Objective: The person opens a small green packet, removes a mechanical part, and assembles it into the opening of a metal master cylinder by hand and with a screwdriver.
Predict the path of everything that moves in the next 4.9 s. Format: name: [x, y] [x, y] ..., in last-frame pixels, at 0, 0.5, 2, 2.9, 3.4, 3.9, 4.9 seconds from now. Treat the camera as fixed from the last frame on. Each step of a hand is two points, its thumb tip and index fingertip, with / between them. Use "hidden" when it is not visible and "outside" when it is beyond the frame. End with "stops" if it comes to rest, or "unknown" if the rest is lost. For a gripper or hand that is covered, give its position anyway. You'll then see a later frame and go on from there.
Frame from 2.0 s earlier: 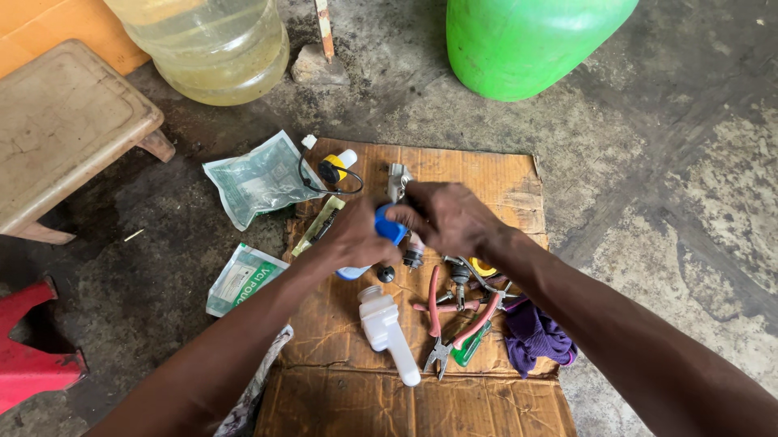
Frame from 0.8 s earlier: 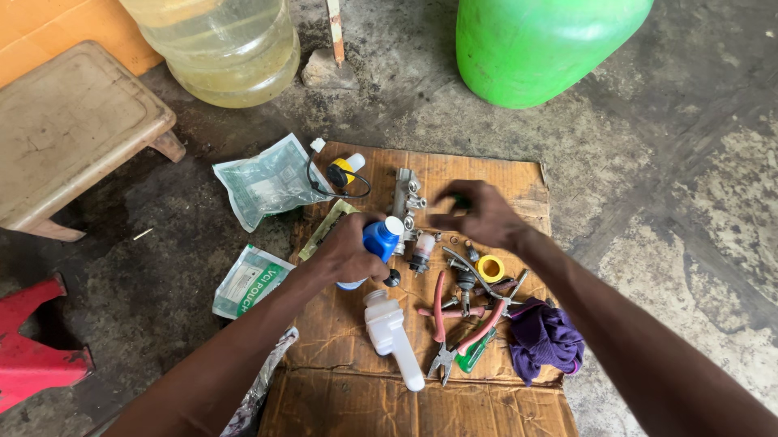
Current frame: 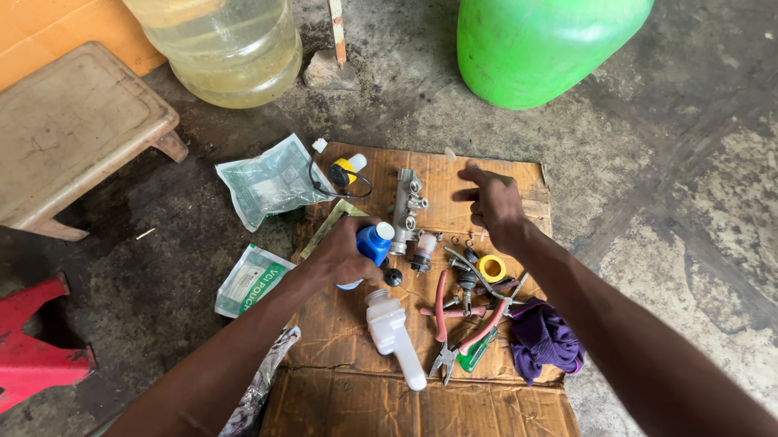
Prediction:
small green-handled screwdriver: [419, 204] [416, 191] [435, 185] [401, 218] [401, 221] hidden hidden
small white round cap liner: [403, 201] [423, 153] stops
small foil bottle seal: [384, 231] [398, 225] [373, 221] [374, 225] [375, 227] [456, 160] [587, 166]
left hand: [378, 282]/[382, 247] [387, 286]/[396, 257] [384, 246]/[375, 234] [378, 252]/[373, 234] [391, 253]/[381, 242] [385, 244]/[368, 240] [386, 269]/[374, 252]
right hand: [478, 166]/[457, 178] [428, 150]/[437, 177] [408, 192]/[398, 186] [373, 236]/[373, 232] [386, 237]/[383, 237] [467, 177]/[457, 160] [483, 270]/[469, 244]

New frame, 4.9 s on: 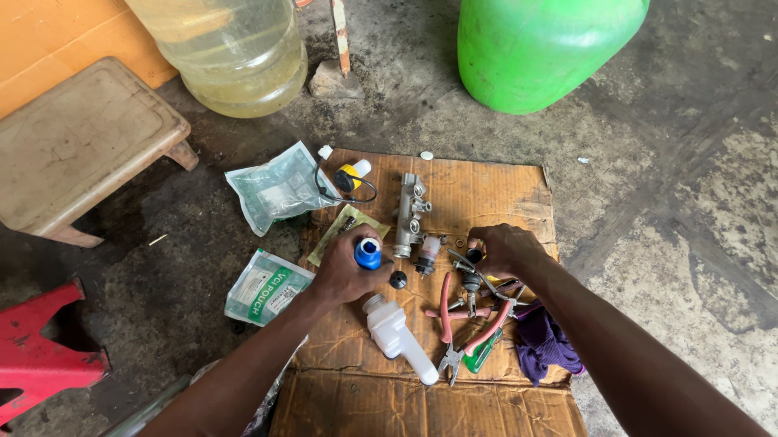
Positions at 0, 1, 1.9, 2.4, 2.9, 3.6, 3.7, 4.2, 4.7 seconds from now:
blue plastic bottle: [366, 257] [351, 237] [337, 234] [336, 233] [336, 232] [360, 220] [366, 208] [439, 162] [459, 181]
black bottle cap: [474, 256] [398, 238] [394, 243] [394, 243] [395, 243] [410, 225] [423, 218] [465, 216] [458, 218]
small green-handled screwdriver: hidden [412, 241] [411, 243] [410, 240] [411, 239] [437, 219] [452, 215] [495, 201] [497, 193]
left hand: [389, 269]/[377, 252] [362, 248]/[356, 221] [354, 253]/[360, 224] [360, 253]/[363, 223] [362, 255]/[365, 219] [378, 235]/[368, 202] [393, 222]/[377, 194] [469, 174]/[454, 155] [485, 192]/[469, 172]
right hand: [485, 270]/[471, 244] [397, 256]/[393, 232] [395, 261]/[390, 238] [394, 261]/[391, 238] [395, 261]/[392, 236] [411, 238]/[411, 218] [424, 232]/[425, 215] [467, 225]/[470, 209] [464, 226]/[464, 211]

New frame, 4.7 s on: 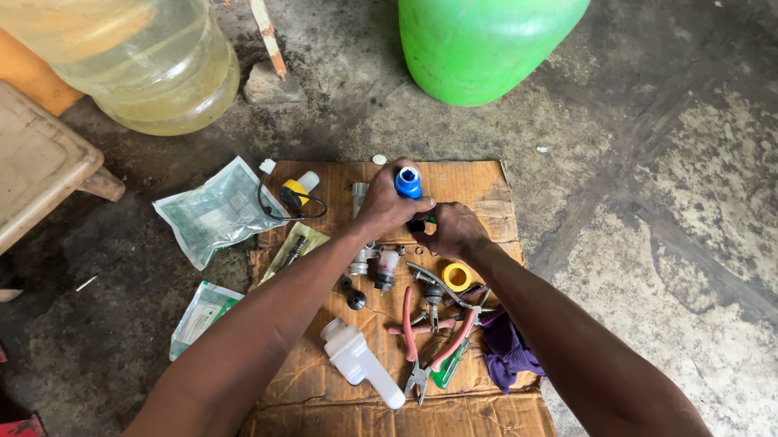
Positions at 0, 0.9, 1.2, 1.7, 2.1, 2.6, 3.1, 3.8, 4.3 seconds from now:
small green-handled screwdriver: [430, 218] [428, 265] [428, 282] [418, 329] stops
metal master cylinder: [361, 232] [363, 231] [345, 238] [246, 284] [231, 301] [236, 314] [235, 323] [257, 328] [251, 350]
small piston with spring: hidden [294, 273] [294, 273] [294, 273] [294, 273] [294, 273] [301, 291] [351, 259] [341, 277]
left hand: [434, 204]/[417, 184] [379, 232]/[355, 213] [356, 232]/[343, 224] [246, 274]/[249, 267] [230, 268]/[241, 268] [258, 286]/[251, 285] [241, 296]/[238, 312] [264, 310]/[249, 330] [326, 284]/[329, 279]
right hand: [418, 240]/[418, 223] [440, 240]/[445, 229] [426, 270]/[427, 260] [422, 267]/[424, 254] [407, 253]/[410, 237] [301, 301]/[312, 259] [291, 308]/[300, 284] [347, 268]/[362, 266] [353, 282]/[359, 277]

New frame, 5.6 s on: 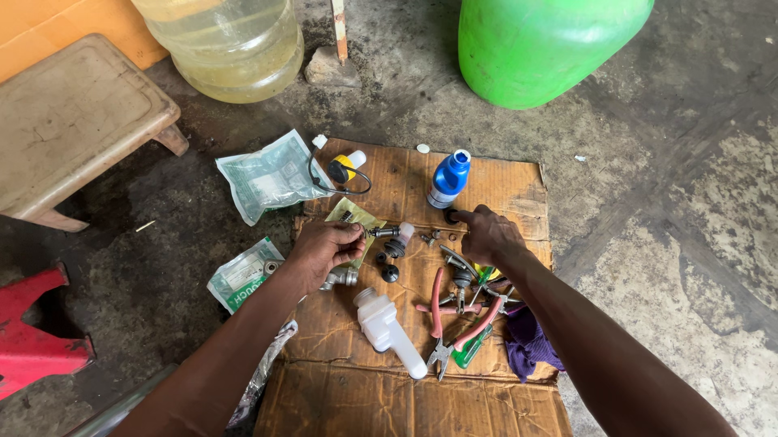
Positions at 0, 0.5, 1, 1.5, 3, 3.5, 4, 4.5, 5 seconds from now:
left hand: [358, 229]/[362, 236] [360, 226]/[366, 233] [364, 241]/[365, 230] [366, 230]/[370, 229] [358, 231]/[359, 227] [366, 230]/[365, 226] [369, 241]/[367, 226] [359, 230]/[365, 230] [354, 232]/[359, 231]
right hand: [469, 242]/[452, 215] [404, 245]/[400, 232] [402, 244]/[402, 225] [401, 244]/[401, 224] [466, 243]/[455, 216] [405, 245]/[402, 230] [406, 241]/[405, 224] [441, 235]/[437, 215] [467, 245]/[455, 216]

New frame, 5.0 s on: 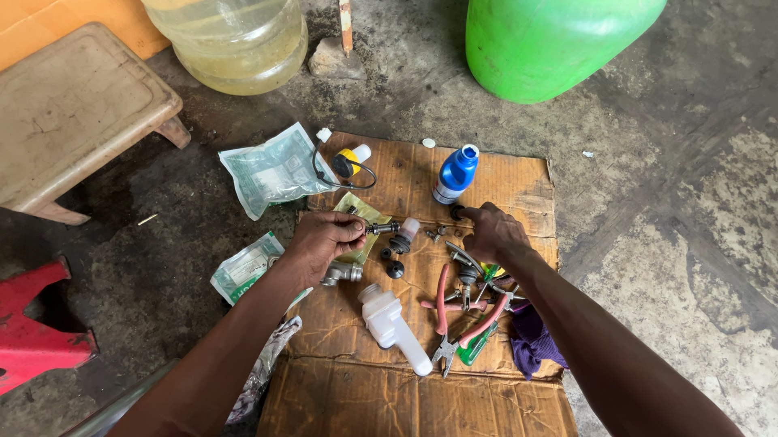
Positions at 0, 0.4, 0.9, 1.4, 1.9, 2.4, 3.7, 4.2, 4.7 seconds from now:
small piston with spring: [382, 227] [390, 235] [397, 229] [395, 219] [373, 211] [377, 211] [384, 209] [386, 208] [391, 218]
purple cloth: [535, 341] [535, 341] [535, 341] [535, 341] [535, 341] [561, 351] [537, 255] [535, 254] [535, 221]
left hand: [359, 228]/[364, 227] [366, 230]/[370, 230] [374, 224]/[373, 220] [372, 220]/[377, 221] [347, 215]/[352, 216] [352, 212]/[356, 215] [358, 208]/[362, 210] [359, 208]/[364, 210] [365, 213]/[370, 217]
right hand: [472, 241]/[460, 213] [397, 255]/[393, 233] [394, 243]/[392, 225] [399, 235]/[397, 233] [462, 255]/[455, 243] [539, 342]/[548, 319] [512, 236]/[522, 229] [519, 240]/[524, 227] [416, 236]/[427, 219]

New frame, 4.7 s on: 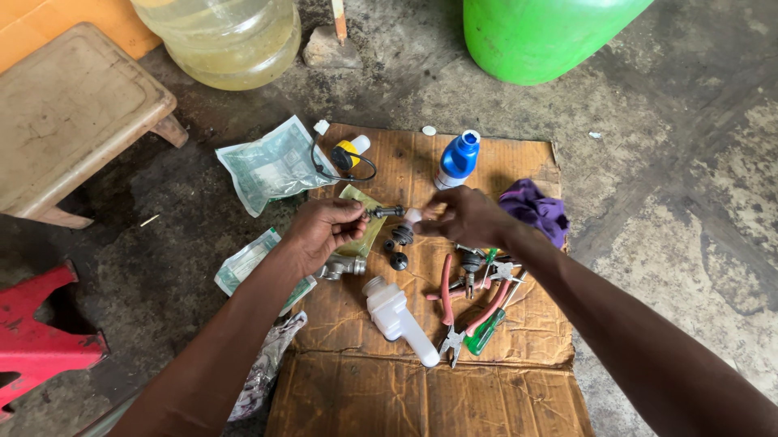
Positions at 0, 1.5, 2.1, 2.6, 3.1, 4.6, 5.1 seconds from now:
metal master cylinder: [334, 267] [355, 238] [357, 233] [356, 237] [356, 233] [355, 241] [354, 241]
small piston with spring: [385, 211] [407, 203] [389, 202] [373, 209] [372, 208] hidden hidden
left hand: [359, 208]/[364, 212] [361, 243]/[358, 228] [375, 239]/[370, 232] [372, 250]/[375, 241] [376, 249]/[374, 233] [377, 255]/[374, 241] [373, 248]/[374, 238]
right hand: [411, 229]/[423, 211] [430, 201]/[422, 203] [396, 201]/[396, 194] [374, 215]/[364, 197] [384, 211]/[367, 200] [389, 222]/[365, 223] [385, 230]/[366, 230]

